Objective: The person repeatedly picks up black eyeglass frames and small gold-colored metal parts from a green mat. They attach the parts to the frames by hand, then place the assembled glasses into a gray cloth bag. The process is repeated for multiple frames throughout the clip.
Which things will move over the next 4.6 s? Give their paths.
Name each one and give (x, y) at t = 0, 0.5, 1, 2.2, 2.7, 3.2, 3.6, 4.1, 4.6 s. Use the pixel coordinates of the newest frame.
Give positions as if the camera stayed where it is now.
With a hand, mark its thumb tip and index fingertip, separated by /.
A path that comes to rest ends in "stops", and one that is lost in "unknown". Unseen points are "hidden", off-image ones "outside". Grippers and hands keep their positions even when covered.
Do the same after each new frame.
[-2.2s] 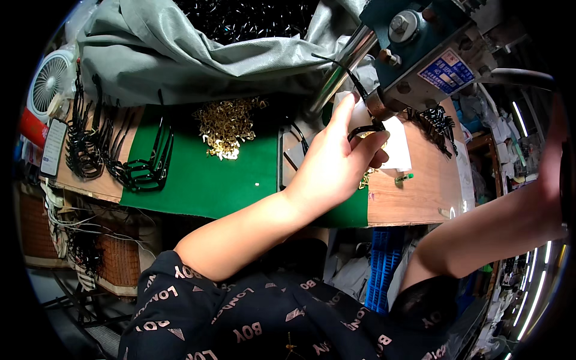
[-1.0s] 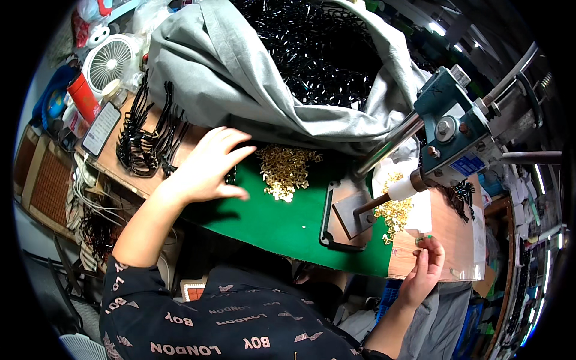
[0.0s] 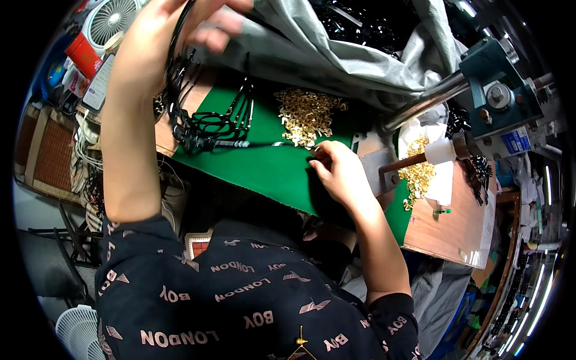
black eyeglass frame: (176, 76) (197, 135) (239, 155) (366, 173) (442, 144) (403, 184) (293, 172) (274, 167) (341, 218)
metal hand press lever: (547, 147) (547, 147) (547, 147) (547, 147) (547, 147) (548, 137) stops
small gold metal part: hidden hidden hidden hidden hidden hidden (403, 200) (403, 206) (357, 228)
left hand: outside (183, 180)/(177, 73) (240, 203)/(246, 144) (378, 192)/(386, 159) (452, 168)/(456, 133) (427, 157)/(431, 123) (272, 128)/(272, 110) (324, 194)/(334, 172) (348, 239)/(369, 196)
right hand: (314, 163)/(319, 155) (321, 169)/(322, 163) (332, 155)/(332, 146) (366, 216)/(361, 199) (538, 191)/(542, 173) unknown

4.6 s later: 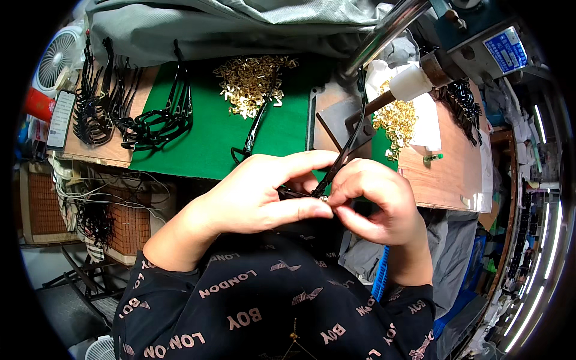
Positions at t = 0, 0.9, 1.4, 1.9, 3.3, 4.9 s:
black eyeglass frame: (301, 191) (334, 178) (406, 97) (367, 140) hidden hidden
stack of black eyeglass frames: (157, 128) (157, 128) (157, 128) (157, 128) (88, 87) (104, 95)
small gold metal part: (324, 199) (352, 179) hidden hidden hidden hidden
left hand: (317, 215)/(333, 157) (345, 192)/(365, 125) (432, 113)/(408, 68) (345, 159)/(347, 89) (94, 94)/(88, 66) (125, 150)/(138, 129)
right hand: (336, 207)/(336, 200) (357, 159)/(352, 162) unknown

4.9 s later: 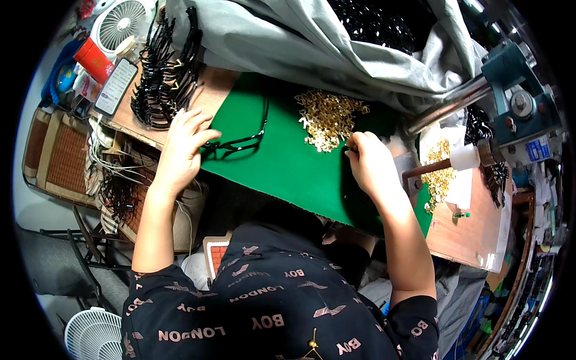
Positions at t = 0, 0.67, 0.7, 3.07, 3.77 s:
black eyeglass frame: (229, 146) (216, 165) (218, 165) (430, 196) (315, 185)
left hand: (192, 143)/(213, 128) (278, 154)/(264, 132) (280, 156)/(270, 137) (445, 143)/(452, 138) (316, 192)/(323, 155)
right hand: (352, 154)/(354, 148) (348, 172)/(352, 172) (348, 172)/(352, 173) unknown

